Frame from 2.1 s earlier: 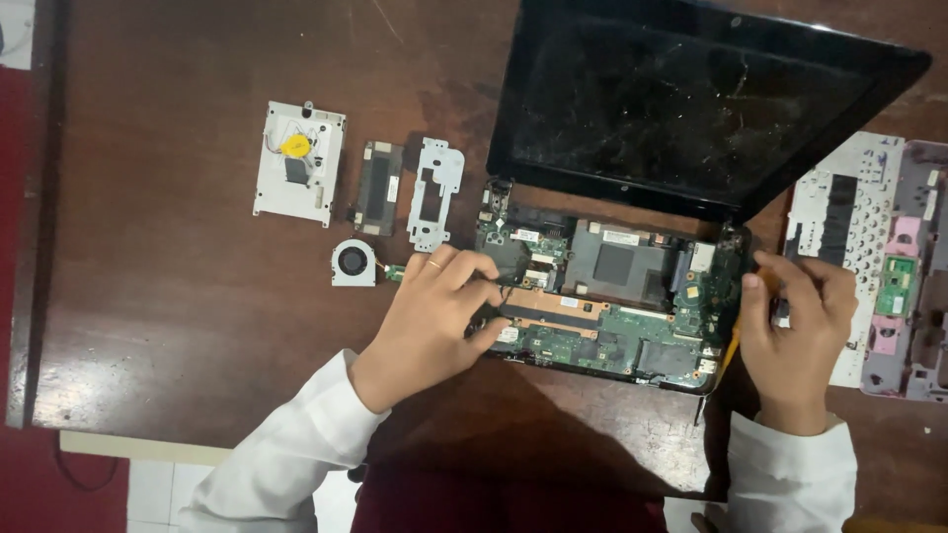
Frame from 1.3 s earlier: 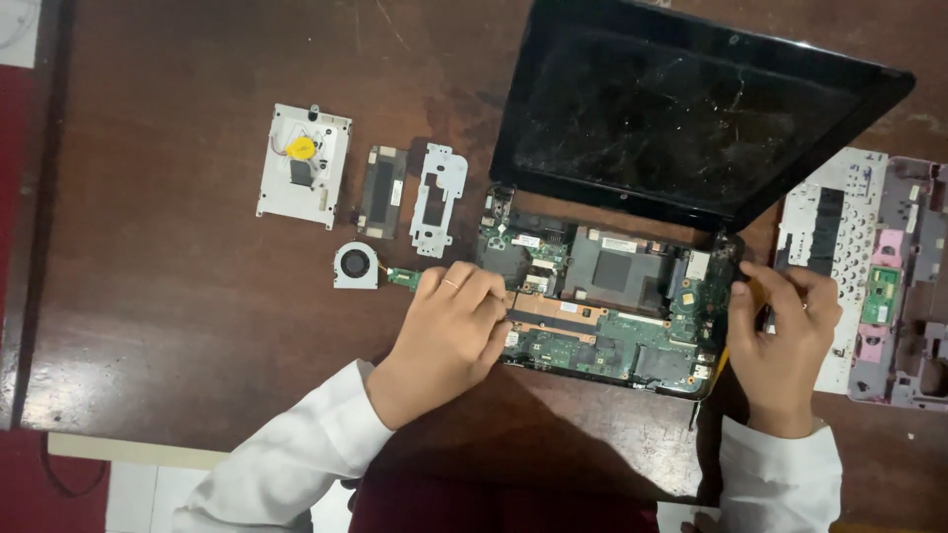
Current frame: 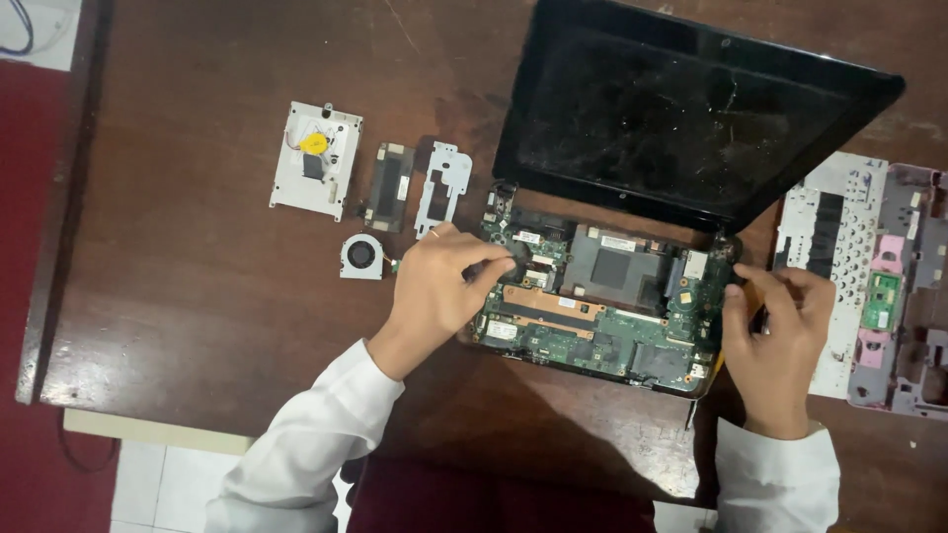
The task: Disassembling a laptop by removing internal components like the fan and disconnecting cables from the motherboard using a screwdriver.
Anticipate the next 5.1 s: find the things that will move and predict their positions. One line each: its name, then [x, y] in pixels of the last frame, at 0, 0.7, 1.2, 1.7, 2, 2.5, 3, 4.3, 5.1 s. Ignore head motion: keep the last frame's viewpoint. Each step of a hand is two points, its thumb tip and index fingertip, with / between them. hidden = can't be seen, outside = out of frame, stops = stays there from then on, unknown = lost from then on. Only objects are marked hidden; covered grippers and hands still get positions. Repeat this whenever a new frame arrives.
yellow screwdriver with red cap: [720, 357] [720, 357] [720, 357] [720, 357] [720, 357] [720, 357] [739, 298] [760, 364] [598, 349]
left hand: [511, 260]/[509, 264] [506, 269]/[497, 270] [513, 259]/[497, 263] [516, 268]/[511, 273] [496, 262]/[511, 261] [500, 273]/[514, 271] [475, 271]/[501, 274] [528, 371]/[553, 293] [511, 345]/[521, 307]
right hand: [737, 285]/[744, 267] [732, 293]/[739, 270] [735, 295]/[745, 269] [734, 304]/[745, 274] [735, 304]/[747, 275] [736, 301]/[747, 275] [737, 300]/[766, 270] [755, 361]/[815, 383] [568, 345]/[619, 368]

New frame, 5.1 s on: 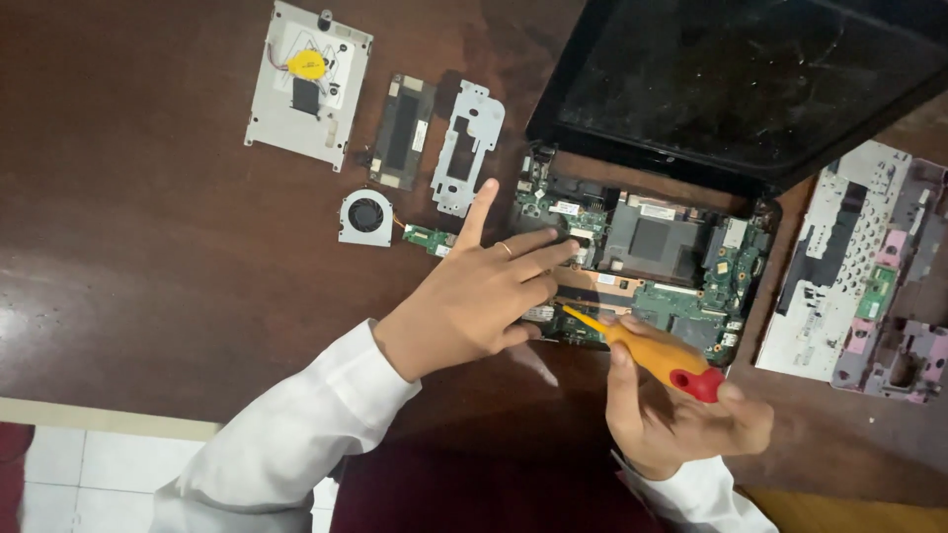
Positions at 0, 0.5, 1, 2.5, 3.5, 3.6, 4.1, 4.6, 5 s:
yellow screwdriver with red cap: [643, 348] [622, 367] [604, 353] [632, 361] [614, 351] [600, 355] [630, 343] [630, 353] [639, 337]
right hand: [619, 347]/[709, 390] [672, 345]/[624, 356] [610, 375]/[639, 374] [616, 338]/[702, 383] [597, 359]/[645, 360] [593, 368]/[618, 375] [673, 374]/[654, 365] [664, 396]/[637, 391] [666, 371]/[655, 359]

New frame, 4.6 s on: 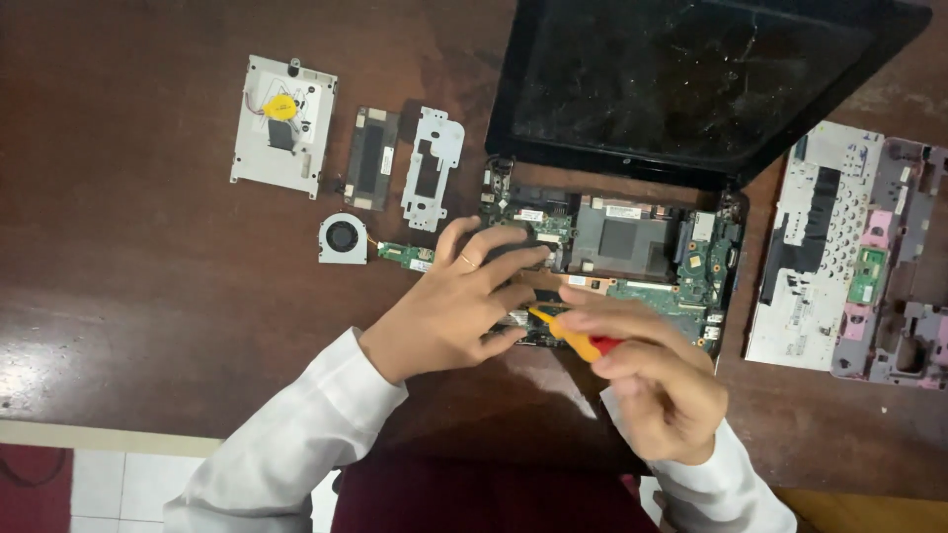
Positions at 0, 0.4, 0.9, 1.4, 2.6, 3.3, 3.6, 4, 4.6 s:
yellow screwdriver with red cap: [573, 335] [583, 319] [580, 341] [580, 334] [590, 328] [580, 342] [585, 341] [605, 325] [617, 324]
left hand: [524, 334]/[530, 299] [528, 328]/[523, 307] [527, 327]/[522, 309] [526, 330]/[525, 303] [525, 323]/[528, 303] [525, 322]/[529, 305] [527, 327]/[528, 305] [513, 319]/[530, 305] [524, 306]/[517, 309]
right hand: [611, 374]/[589, 372] [616, 351]/[605, 341] [604, 368]/[588, 375] [603, 375]/[605, 357] [615, 358]/[617, 329] [586, 379]/[595, 370] [584, 377]/[598, 348] [645, 343]/[628, 347] [669, 327]/[644, 365]

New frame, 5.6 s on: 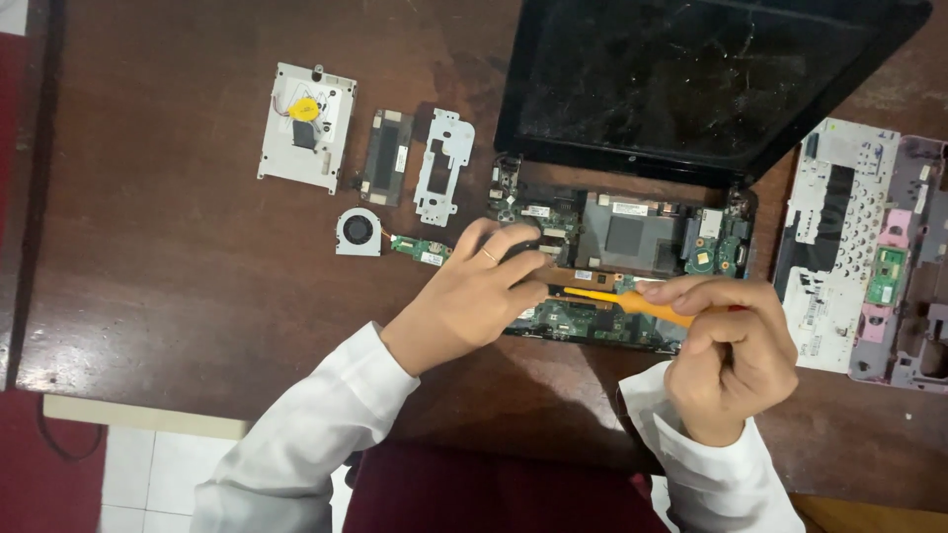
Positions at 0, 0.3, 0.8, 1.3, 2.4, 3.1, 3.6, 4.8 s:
yellow screwdriver with red cap: [649, 305] [647, 305] [623, 311] [609, 326] [617, 328] [634, 324] [646, 322] [614, 329]
left hand: [534, 285]/[534, 296] [526, 286]/[529, 292] [528, 299]/[522, 296] [529, 300]/[523, 293] [535, 303]/[531, 291] [361, 321]/[366, 326] [329, 294]/[344, 283] [521, 352]/[525, 265]
right hand: [712, 300]/[688, 342] [702, 306]/[680, 346] [652, 324]/[652, 350] [629, 340]/[650, 368] [641, 343]/[670, 372] [633, 327]/[657, 328] [653, 315]/[693, 313] [592, 325]/[668, 328]

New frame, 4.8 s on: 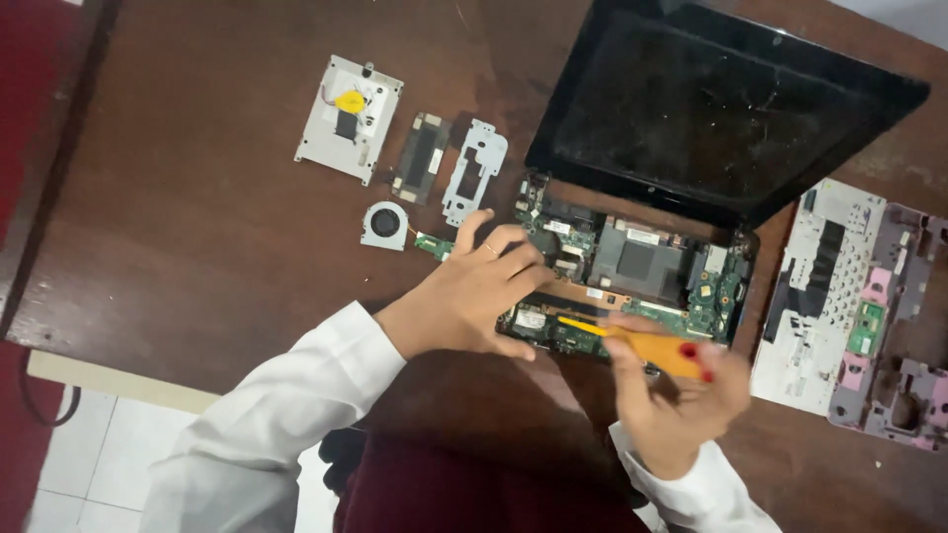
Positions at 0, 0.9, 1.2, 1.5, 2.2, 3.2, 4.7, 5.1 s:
yellow screwdriver with red cap: [640, 343] [581, 346] [578, 343] [581, 341] [593, 334] [576, 344] [547, 363] [547, 373]
left hand: [533, 363]/[546, 278] [511, 351]/[552, 284] [513, 349]/[528, 294] [515, 349]/[530, 285] [515, 354]/[522, 291] [515, 351]/[506, 304] stops
right hand: [613, 339]/[698, 344] [559, 349]/[614, 360] [558, 348]/[611, 354] [566, 344]/[616, 365] [570, 330]/[633, 335] [540, 336]/[613, 353] [525, 367]/[546, 336] [535, 383]/[543, 364]

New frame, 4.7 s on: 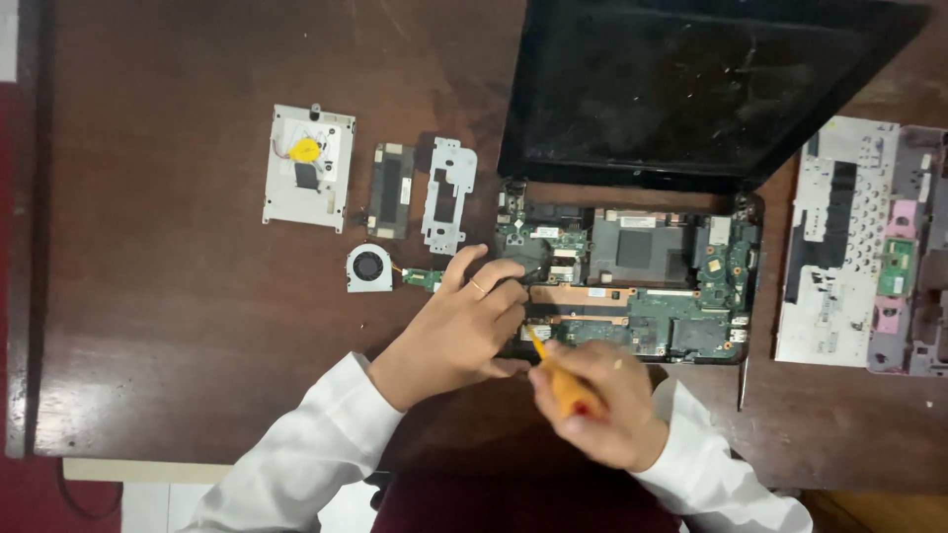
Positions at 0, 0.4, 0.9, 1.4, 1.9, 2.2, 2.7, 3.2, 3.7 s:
yellow screwdriver with red cap: [560, 379] [560, 397] [575, 373] [553, 362] [577, 343] [578, 359] [554, 352] [561, 349] [568, 336]
left hand: [527, 371]/[507, 320] [527, 370]/[512, 322] [547, 351]/[526, 314] [527, 319]/[508, 318] [542, 367]/[522, 308] [548, 370]/[529, 310] [545, 374]/[524, 313] [546, 372]/[522, 309] [553, 374]/[533, 309]
right hand: [538, 386]/[553, 353] [550, 408]/[554, 390] [550, 362]/[586, 392] [524, 352]/[560, 369] [557, 348]/[595, 330] [554, 360]/[597, 341] [539, 362]/[557, 337] [548, 358]/[565, 344] [576, 347]/[565, 321]

